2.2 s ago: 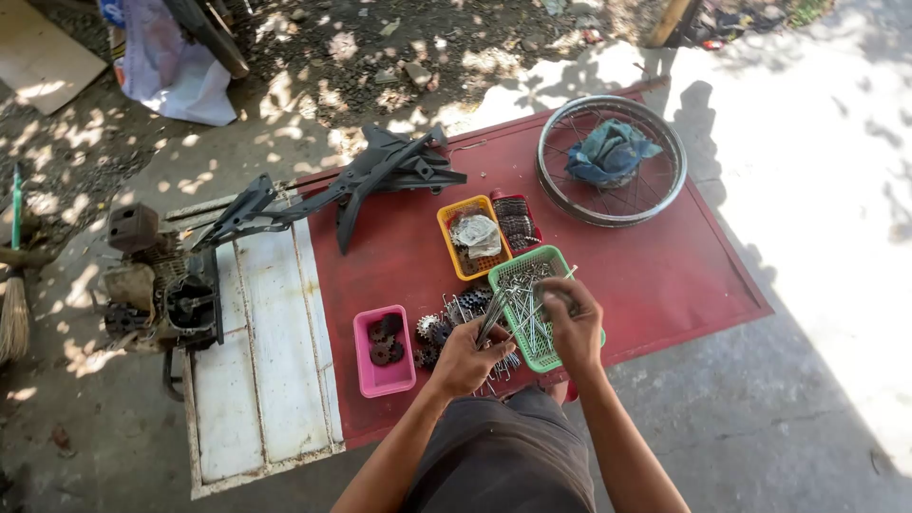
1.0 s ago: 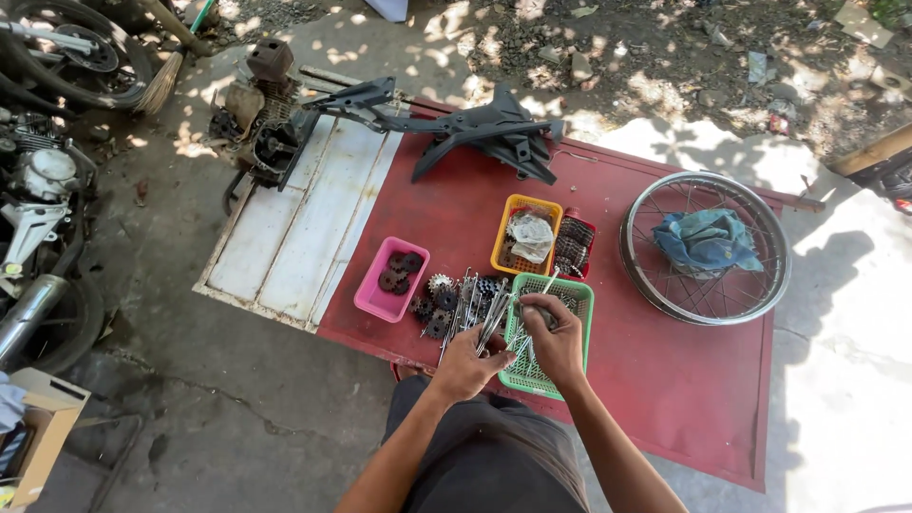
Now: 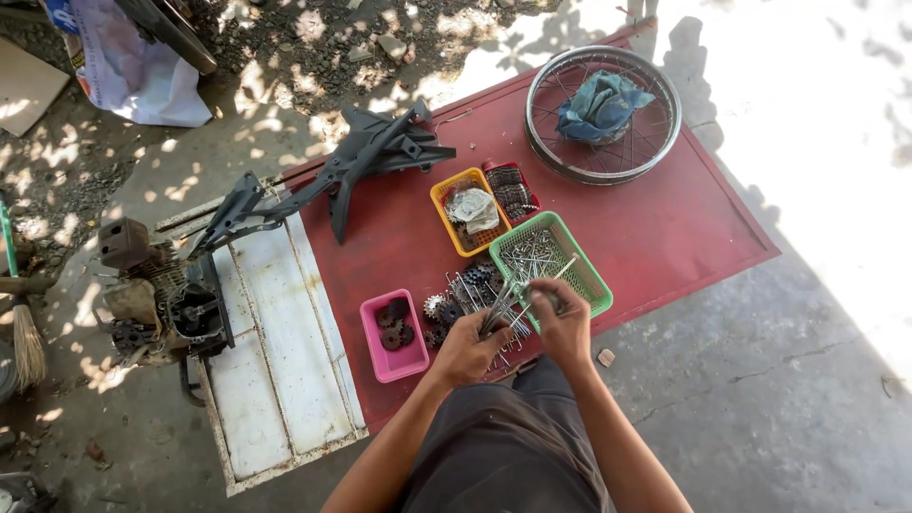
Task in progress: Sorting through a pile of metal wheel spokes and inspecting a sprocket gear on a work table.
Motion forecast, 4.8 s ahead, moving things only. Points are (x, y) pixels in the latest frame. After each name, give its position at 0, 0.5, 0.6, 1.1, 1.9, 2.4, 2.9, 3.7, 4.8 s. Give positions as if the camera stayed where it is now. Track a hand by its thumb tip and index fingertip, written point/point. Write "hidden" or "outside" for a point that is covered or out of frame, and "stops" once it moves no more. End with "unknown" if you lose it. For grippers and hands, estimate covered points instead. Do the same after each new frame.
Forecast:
bundle of metal wheel spokes: (499, 308) (490, 292) (494, 291) (506, 297) (486, 312) (445, 300) (509, 317) (473, 313) (476, 299)
grey-green scouring pad: (549, 301) (529, 283) (539, 269) (531, 297) (525, 308) (484, 320) (544, 253) (540, 267) (520, 260)
single metal wheel spoke: (559, 274) (528, 246) (535, 241) (515, 249) (535, 273) (494, 267) (519, 240) hidden (510, 233)
left hand: (508, 334)/(510, 336) (517, 316)/(513, 320) (528, 320)/(520, 318) (521, 314)/(530, 320) (493, 334)/(496, 343) (485, 319)/(477, 327) (520, 333)/(533, 340) (490, 344)/(492, 345) (500, 322)/(502, 328)
right hand: (534, 295)/(526, 285) (510, 287)/(502, 282) (521, 272)/(512, 266) (516, 303)/(508, 304) (509, 306)/(501, 296) (466, 323)/(453, 315) (530, 258)/(515, 252) (530, 270)/(520, 262) (504, 264)/(497, 266)

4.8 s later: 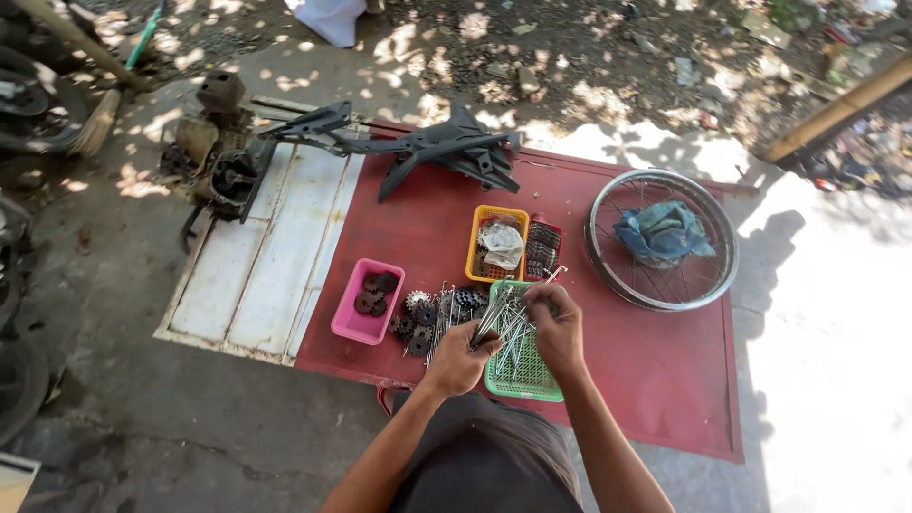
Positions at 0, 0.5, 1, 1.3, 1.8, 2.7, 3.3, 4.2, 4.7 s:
bundle of metal wheel spokes: (492, 316) (495, 326) (487, 305) (490, 330) (478, 305) (469, 301) (475, 289) (488, 295) (469, 289)
grey-green scouring pad: (546, 306) (570, 304) (507, 341) (525, 350) (523, 323) (564, 299) (516, 311) (542, 303) (499, 307)
single metal wheel spoke: (550, 279) (545, 291) (541, 303) (551, 326) (546, 291) (573, 282) (502, 282) (548, 277) (522, 273)
left hand: (500, 346)/(499, 351) (513, 360)/(512, 363) (490, 340)/(485, 345) (481, 360)/(482, 367) (492, 347)/(492, 346) (482, 323)/(485, 329) (467, 307)/(476, 314) (486, 320)/(497, 322) (477, 313)/(481, 308)
right hand: (531, 301)/(524, 299) (554, 298)/(550, 296) (496, 338)/(488, 333) (515, 347)/(507, 337) (513, 315)/(507, 311) (552, 295)/(545, 285) (506, 305)/(503, 296) (539, 282)/(532, 287) (485, 305)/(488, 286)

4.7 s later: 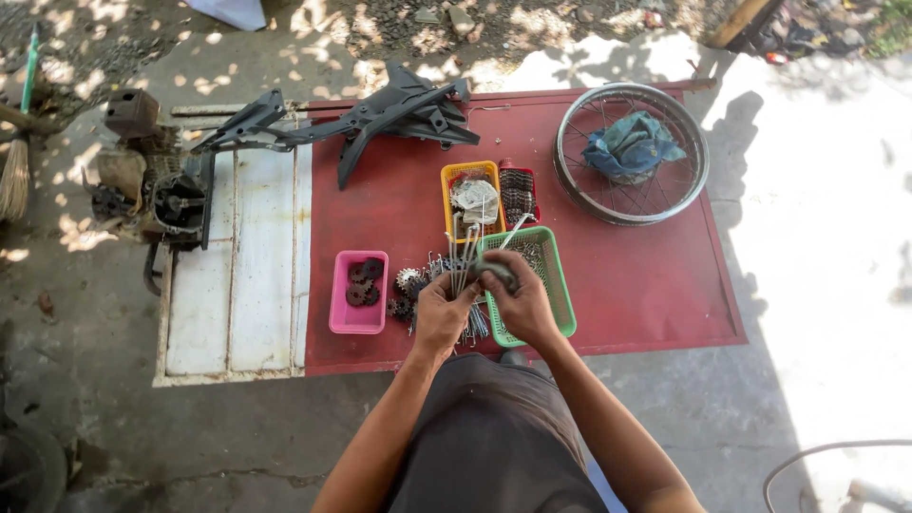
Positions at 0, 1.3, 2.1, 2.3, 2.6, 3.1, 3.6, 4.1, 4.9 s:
bundle of metal wheel spokes: (463, 264) (503, 269) (489, 262) (487, 270) (457, 255) (480, 267) (475, 256) (490, 265) (462, 244)
grey-green scouring pad: (497, 274) (546, 251) (525, 261) (549, 235) (501, 263) (537, 240) (508, 266) (538, 238) (510, 240)
single metal wheel spoke: (512, 235) (552, 220) (535, 218) (530, 222) (523, 227) (523, 224) (524, 221) (523, 214) (523, 204)
left hand: (476, 285)/(479, 279) (510, 286)/(524, 303) (501, 283)/(509, 295) (491, 287)/(498, 312) (477, 280)/(478, 281) (481, 285)/(489, 306) (503, 277)/(497, 278) (498, 289)/(505, 296) (492, 271)/(487, 265)
right hand: (483, 275)/(482, 256) (530, 254)/(523, 242) (510, 262)/(500, 254) (536, 231)/(531, 220) (490, 262)/(483, 252) (523, 239)/(517, 228) (495, 269)/(487, 259) (529, 236)/(525, 224) (497, 239)/(492, 229)

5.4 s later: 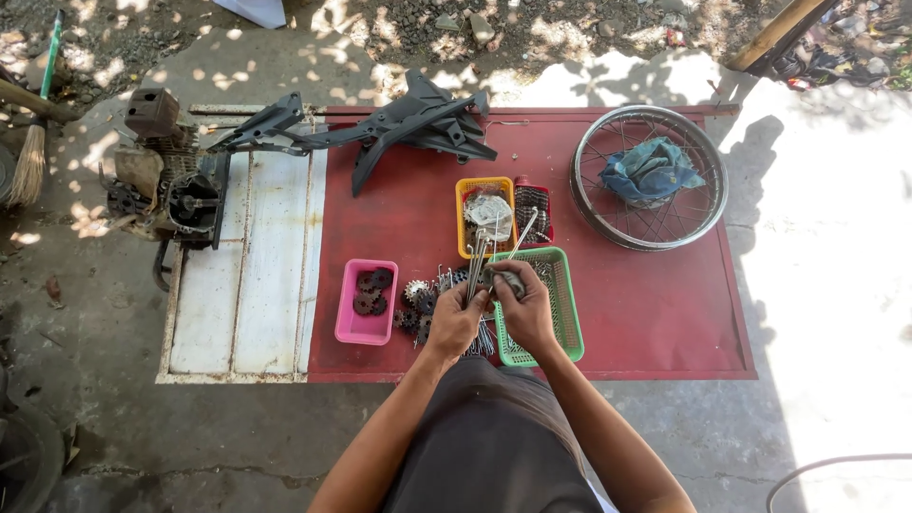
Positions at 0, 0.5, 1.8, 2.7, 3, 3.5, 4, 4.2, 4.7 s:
bundle of metal wheel spokes: (475, 271) (462, 275) (488, 280) (455, 278) (447, 278) (481, 292) (493, 278) (496, 284) (452, 281)
grey-green scouring pad: (509, 284) (530, 297) (542, 258) (482, 271) (471, 282) (534, 256) (528, 288) (538, 273) (494, 276)
single metal wheel spoke: (522, 238) (538, 270) hidden (481, 241) (477, 252) (510, 253) (542, 254) (546, 242) (498, 247)
left hand: (485, 291)/(495, 295) (460, 292)/(478, 294) (493, 303)/(497, 300) (468, 299)/(467, 294) (464, 298)/(459, 297) (476, 317)/(485, 318) (522, 305)/(515, 298) (514, 308)/(514, 305) (487, 302)/(479, 298)
right hand: (498, 279)/(493, 268) (523, 298)/(519, 290) (533, 254)/(537, 241) (473, 270)/(471, 262) (460, 285)/(459, 278) (524, 248)/(522, 253) (518, 286)/(518, 286) (524, 271)/(526, 270) (484, 276)/(482, 272)

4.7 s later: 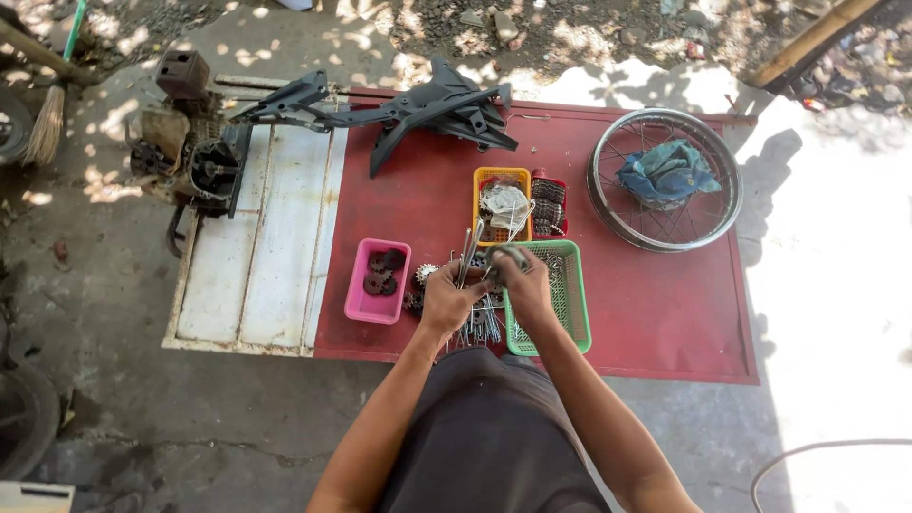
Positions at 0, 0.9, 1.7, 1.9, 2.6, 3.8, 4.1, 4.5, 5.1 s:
bundle of metal wheel spokes: (466, 259) (477, 258) (505, 269) (505, 270) (493, 257) (497, 273) (485, 269) (474, 261) (498, 273)
grey-green scouring pad: (507, 258) (510, 273) (540, 275) (548, 248) (538, 263) (542, 255) (528, 233) (520, 261) (557, 238)
single metal wheel spoke: (513, 229) (532, 237) (543, 241) (556, 225) (557, 236) (545, 226) (538, 228) (529, 232) (546, 226)
left hand: (499, 282)/(491, 278) (503, 289)/(498, 285) (536, 298)/(528, 296) (516, 297)/(518, 295) (507, 292)/(503, 287) (525, 302)/(521, 300) (490, 298)/(496, 299) (499, 297)/(489, 292) (509, 298)/(510, 297)
right hand: (497, 256)/(495, 254) (499, 271)/(499, 268) (527, 277)/(528, 276) (538, 245)/(535, 244) (526, 259)/(528, 256) (529, 248)/(527, 251) (523, 222)/(524, 223) (502, 252)/(505, 252) (566, 218)/(562, 226)

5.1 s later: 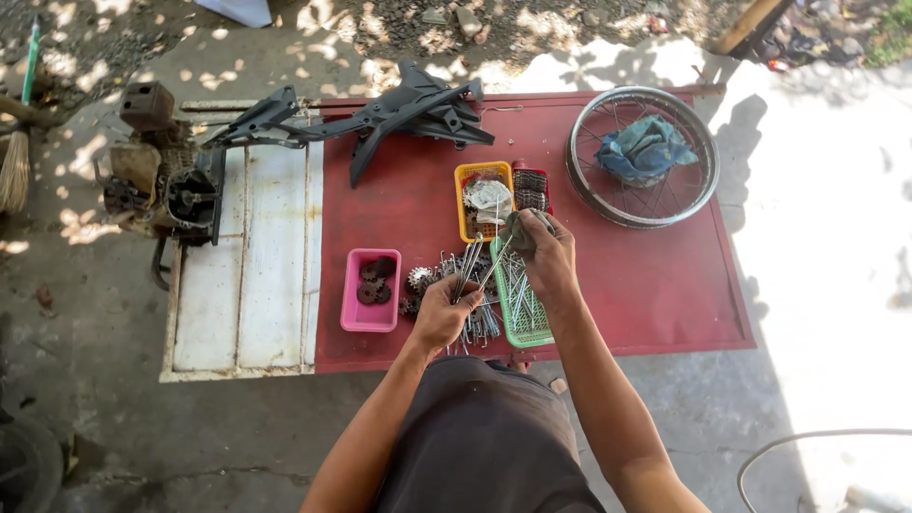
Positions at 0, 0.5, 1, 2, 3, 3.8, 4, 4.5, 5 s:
bundle of metal wheel spokes: (469, 271) (466, 265) (442, 258) (458, 272) (447, 271) (470, 271) (489, 272) (490, 275) (476, 268)
grey-green scouring pad: (522, 231) (517, 241) (488, 244) (507, 246) (505, 227) (529, 246) (542, 238) (535, 247) (511, 266)
single metal wheel spoke: (509, 220) (523, 213) (487, 216) (519, 218) hidden hidden hidden hidden (518, 232)
left hand: (482, 295)/(483, 294) (495, 290)/(490, 290) (470, 286)/(464, 285) (482, 296)/(479, 295) (471, 295)/(468, 294) (485, 302)/(483, 300) (494, 299)/(499, 300) (506, 302)/(507, 302) (497, 296)/(490, 298)
right hand: (528, 211)/(525, 219) (507, 228)/(506, 233) (480, 242)/(477, 240) (509, 232)/(511, 238) (508, 214)/(514, 222) (526, 235)/(526, 240) (535, 227)/(537, 236) (523, 240)/(526, 245) (494, 263)/(496, 268)

